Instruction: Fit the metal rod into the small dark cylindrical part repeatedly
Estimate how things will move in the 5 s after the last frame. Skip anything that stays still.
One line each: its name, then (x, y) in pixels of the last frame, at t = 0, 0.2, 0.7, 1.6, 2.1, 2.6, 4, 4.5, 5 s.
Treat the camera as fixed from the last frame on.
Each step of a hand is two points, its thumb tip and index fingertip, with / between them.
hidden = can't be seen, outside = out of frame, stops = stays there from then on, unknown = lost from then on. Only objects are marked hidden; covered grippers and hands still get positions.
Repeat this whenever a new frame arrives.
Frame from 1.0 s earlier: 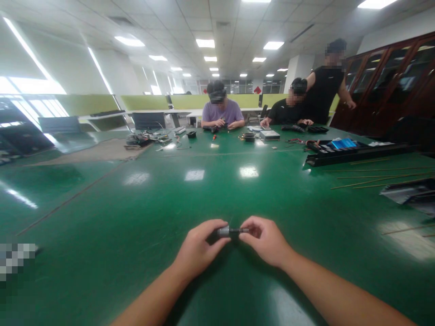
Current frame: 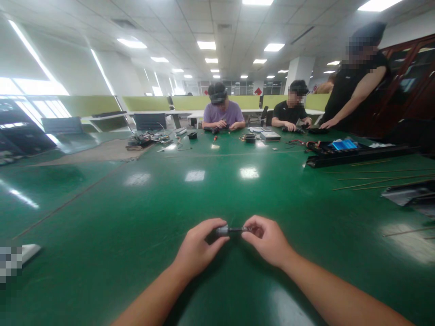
right hand: (244, 234)/(244, 232) (245, 234)/(244, 231) (244, 235)/(244, 231) (243, 223)/(244, 227) (242, 225)/(242, 228) (244, 223)/(237, 235) (243, 223)/(233, 242) (240, 230)/(232, 244) (240, 229)/(235, 237)

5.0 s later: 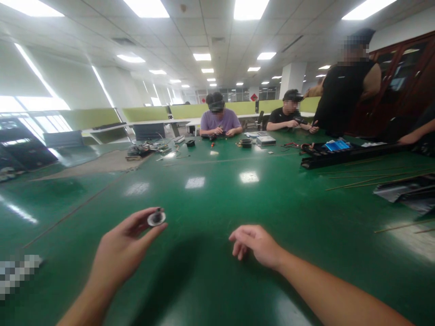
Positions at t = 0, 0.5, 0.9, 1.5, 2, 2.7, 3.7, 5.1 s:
small cylindrical part with metal rod: (156, 218) (228, 225) (228, 222) (229, 228) (230, 230) stops
left hand: (178, 219)/(173, 207) (227, 231)/(231, 219) (227, 222)/(234, 219) (232, 233)/(231, 222) (233, 235)/(233, 226) (233, 240)/(233, 236) (233, 239)/(234, 227) (230, 239)/(232, 227)
right hand: (235, 232)/(231, 241) (241, 236)/(238, 220) (242, 243)/(236, 226) (239, 247)/(237, 224) (240, 242)/(237, 227) (239, 239)/(236, 232) (238, 237)/(236, 234) (239, 236)/(237, 234)

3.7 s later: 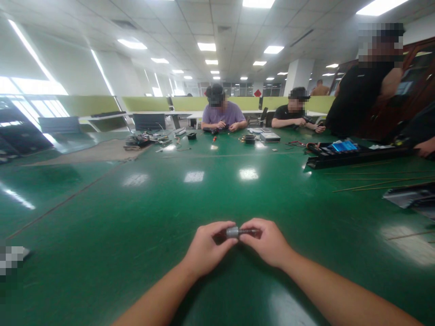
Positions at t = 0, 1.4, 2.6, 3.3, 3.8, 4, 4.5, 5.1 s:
small cylindrical part with metal rod: (235, 233) (233, 231) (232, 230) (231, 229) (230, 228) stops
left hand: (236, 239)/(237, 226) (233, 239)/(235, 226) (232, 237)/(234, 224) (231, 235)/(233, 223) (231, 235)/(232, 222) stops

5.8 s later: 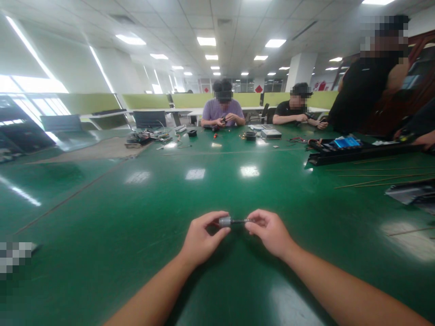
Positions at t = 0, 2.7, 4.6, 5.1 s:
left hand: (229, 228)/(229, 215) (172, 252)/(169, 234) unknown
right hand: (247, 225)/(247, 223) (239, 234)/(233, 242) (234, 251)/(229, 255) (233, 254)/(229, 254)

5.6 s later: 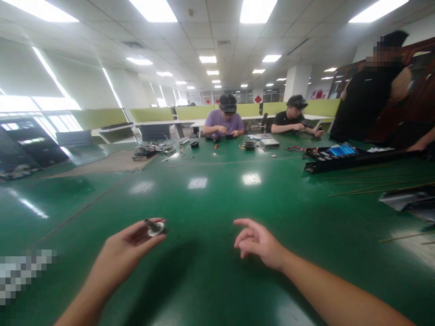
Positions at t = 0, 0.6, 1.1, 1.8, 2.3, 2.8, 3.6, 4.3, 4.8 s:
right hand: (238, 247)/(234, 226) (242, 245)/(240, 224) (240, 248)/(236, 239) (238, 244)/(235, 242) (238, 244)/(236, 243) (238, 244)/(237, 244) (239, 243)/(238, 243) stops

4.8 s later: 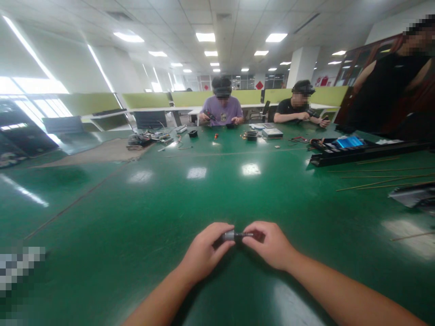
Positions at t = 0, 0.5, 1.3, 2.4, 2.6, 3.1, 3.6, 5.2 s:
small cylindrical part with metal rod: (232, 235) (231, 235) (229, 233) (228, 232) (228, 231) (228, 231) (225, 229) hidden
left hand: (231, 243)/(234, 230) (230, 242)/(233, 229) (229, 241)/(232, 228) (228, 239)/(230, 226) (227, 238)/(230, 226) (227, 238)/(230, 225) (226, 235)/(227, 225) (211, 270)/(210, 242)
right hand: (244, 239)/(243, 239) (246, 239)/(243, 239) (246, 237)/(244, 238) (248, 235)/(246, 235) (248, 235)/(246, 235) (249, 235)/(247, 234) (252, 225)/(252, 232) (240, 255)/(242, 258)

